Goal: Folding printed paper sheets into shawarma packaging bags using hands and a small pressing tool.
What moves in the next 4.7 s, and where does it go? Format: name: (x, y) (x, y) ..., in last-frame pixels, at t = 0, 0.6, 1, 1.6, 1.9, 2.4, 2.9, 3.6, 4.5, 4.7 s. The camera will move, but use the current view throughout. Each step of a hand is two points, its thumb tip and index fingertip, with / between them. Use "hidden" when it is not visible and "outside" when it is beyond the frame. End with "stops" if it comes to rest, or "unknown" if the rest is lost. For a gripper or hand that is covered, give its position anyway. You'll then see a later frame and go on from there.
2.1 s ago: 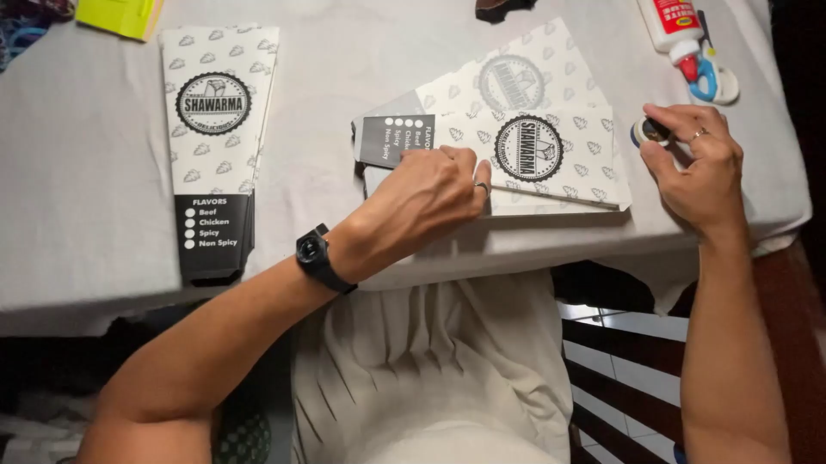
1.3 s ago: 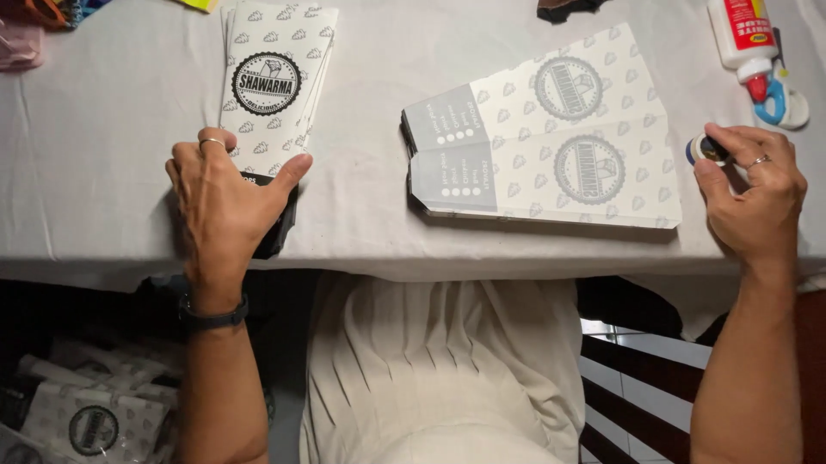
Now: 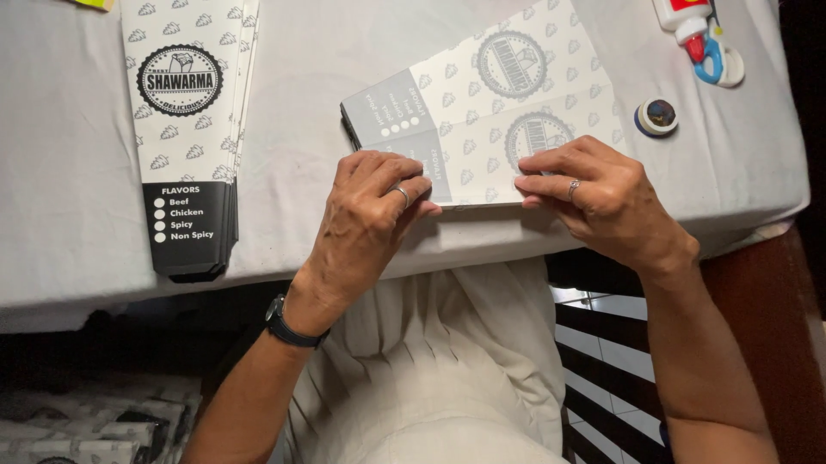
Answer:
left hand: (444, 202)/(425, 188) (443, 201)/(427, 185) (442, 209)/(427, 185) (445, 197)/(429, 186) (438, 207)/(425, 188) (438, 203)/(427, 188) (441, 215)/(425, 189) (435, 188)/(423, 192) (396, 191)/(387, 196) (396, 182)/(383, 195)
right hand: (520, 198)/(518, 182) (525, 194)/(519, 180) (523, 192)/(519, 182) (522, 199)/(522, 184) (524, 183)/(530, 181) (517, 198)/(528, 186) (519, 183)/(529, 181) (514, 180)/(523, 186) (455, 189)/(464, 195) (456, 181)/(466, 188)

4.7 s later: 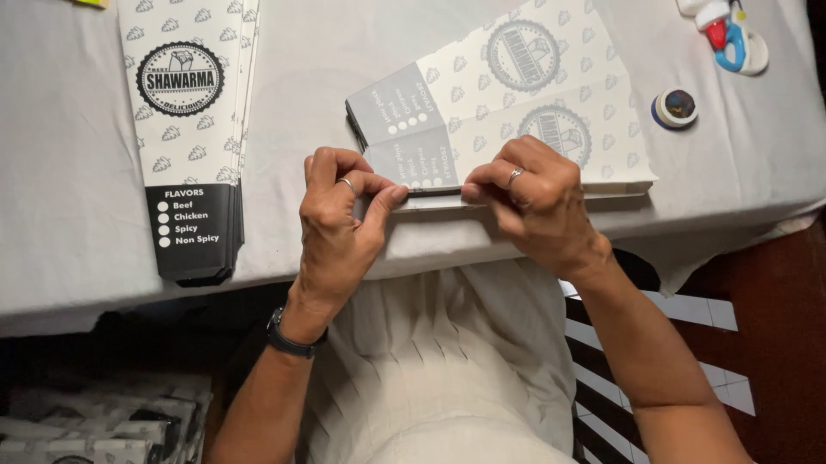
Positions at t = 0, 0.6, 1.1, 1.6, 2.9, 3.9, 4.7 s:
small round jar used as pressing tool: (675, 108) (675, 108) (675, 108) (675, 108) (675, 108) (601, 181) (532, 187)
left hand: (401, 180)/(388, 194) (400, 179)/(380, 191) (427, 213)/(440, 187) (472, 232)/(478, 183) (473, 266)/(508, 181) (482, 257)/(505, 175) (455, 201)/(509, 172)
right hand: (463, 178)/(474, 185) (461, 182)/(459, 179) (496, 178)/(495, 179) (516, 179)/(521, 172) (595, 172)/(614, 166) (584, 199)/(599, 172) (520, 199)/(527, 176)

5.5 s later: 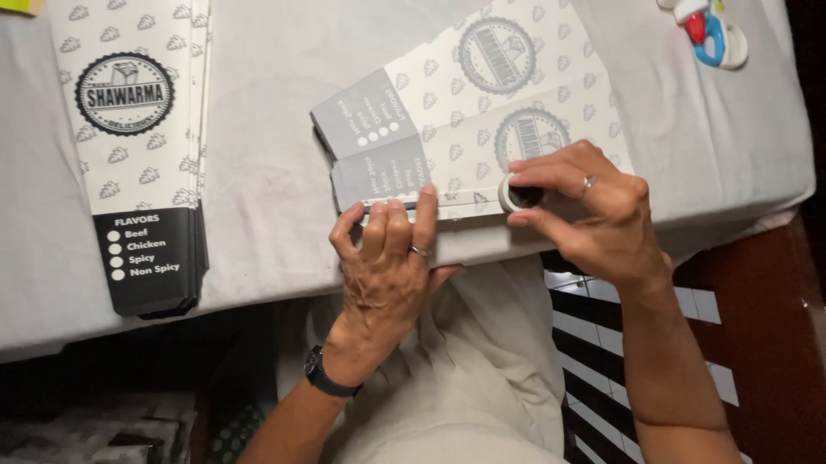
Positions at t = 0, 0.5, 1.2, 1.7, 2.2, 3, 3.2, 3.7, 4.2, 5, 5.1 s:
printed shawarma paper wrapper: (475, 113) (476, 114) (477, 121) (475, 119) (469, 120) (464, 118) (458, 120) (456, 118) (455, 116) (458, 115) (455, 101)
small round jar used as pressing tool: (520, 193) (418, 202) (295, 217) (284, 203) (268, 201) stops
left hand: (473, 259)/(427, 192) (466, 247)/(440, 193) (335, 219)/(314, 198) (304, 207)/(300, 188) (520, 306)/(496, 325) (530, 306)/(510, 310) (527, 300)/(511, 310) (530, 301)/(516, 311) (516, 295)/(503, 322) (438, 230)/(435, 209) (443, 231)/(437, 211)
right hand: (506, 217)/(514, 178) (464, 209)/(481, 198) (488, 211)/(492, 199) (488, 215)/(490, 197) (493, 201)/(492, 197) (484, 199)/(492, 197) (477, 193)/(480, 194) (471, 188)/(481, 194) (482, 168)/(488, 197) (484, 178)/(477, 187) (485, 178)/(494, 158)

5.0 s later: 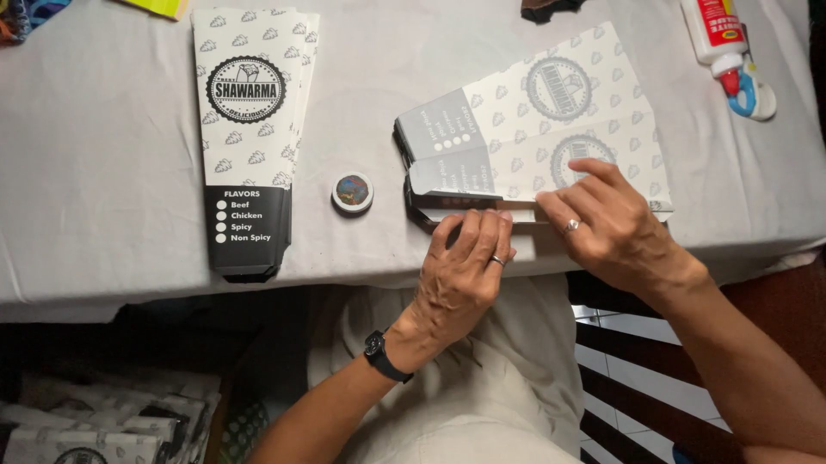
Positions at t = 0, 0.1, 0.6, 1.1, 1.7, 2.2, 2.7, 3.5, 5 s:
printed shawarma paper wrapper: (534, 137) (534, 125) (538, 116) (541, 125) (543, 151) (549, 155) stops
left hand: (507, 233)/(506, 214) (509, 235)/(507, 217) (523, 217)/(512, 176) (540, 230)/(507, 181) (533, 225)/(506, 182) (518, 209)/(502, 187) (472, 173)/(474, 174) (454, 155)/(468, 169) (497, 176)/(493, 212)
right hand: (552, 193)/(544, 200) (553, 192)/(564, 176) (544, 172)/(538, 190) (521, 63)/(522, 62) (523, 182)/(523, 186) (527, 175)/(527, 184) (533, 181)/(533, 188) (613, 204)/(616, 202) (633, 206)/(619, 198)

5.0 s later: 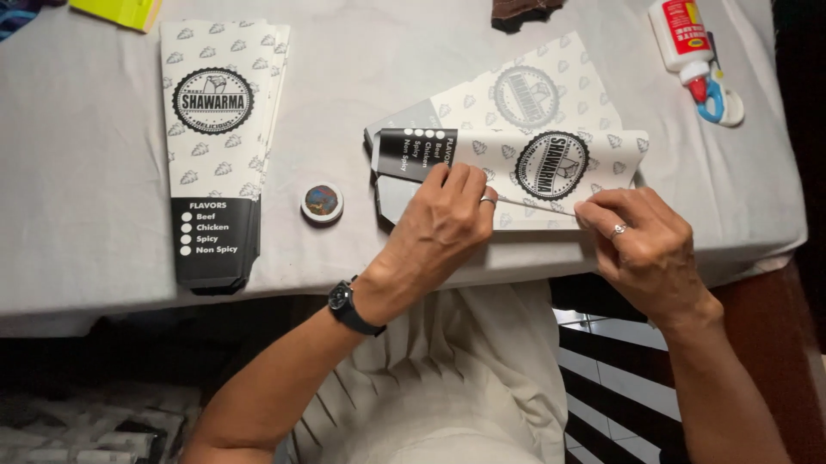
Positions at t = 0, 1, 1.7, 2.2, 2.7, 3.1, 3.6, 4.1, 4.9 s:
small round jar used as pressing tool: (321, 204) (313, 199) (375, 146) (590, 139) (407, 154) (600, 143) (474, 134) (412, 154) (671, 166)
left hand: (461, 186)/(458, 222) (502, 280)/(502, 237) (418, 278)/(464, 198) (469, 241)/(509, 199) (488, 283)/(514, 216) (489, 283)/(513, 211) (494, 283)/(511, 212) (500, 282)/(512, 222) (479, 196)/(506, 199)
right hand: (598, 214)/(582, 207) (339, 229)/(313, 207) (387, 162)/(363, 141) (590, 160)/(580, 134) (423, 162)/(407, 150) (590, 158)/(587, 139) (475, 156)/(462, 143) (426, 172)/(404, 157) (663, 175)/(673, 143)

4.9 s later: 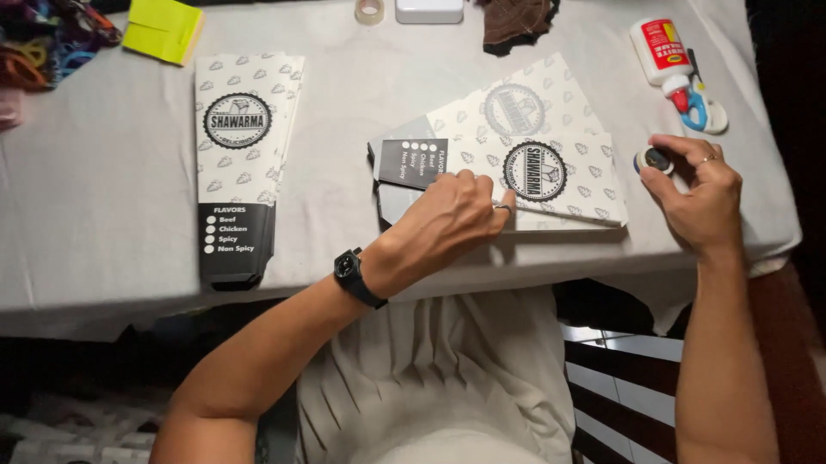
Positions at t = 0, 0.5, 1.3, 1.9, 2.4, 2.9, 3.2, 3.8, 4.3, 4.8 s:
printed shawarma paper wrapper: (501, 169) (241, 119) (234, 150) stops
printed shawarma paper wrapper: (496, 126) (496, 126) (496, 126) (496, 156) stops
left hand: (469, 188)/(495, 191) (198, 148)/(213, 128) (338, 184)/(280, 134) (550, 286)/(528, 302) (553, 305)/(534, 307) (556, 310)/(536, 309) (556, 312)/(537, 305) (517, 240)/(518, 246) (450, 203)/(442, 216) (455, 210)/(447, 218)
right hand: (646, 171)/(653, 140) (647, 169)/(652, 143) (536, 229)/(539, 210) (542, 223)/(536, 211) (540, 215)/(540, 211) (541, 205)/(544, 206) (538, 210)/(540, 210) (538, 203)/(540, 204) (534, 210)/(537, 206) (511, 223)/(516, 213)

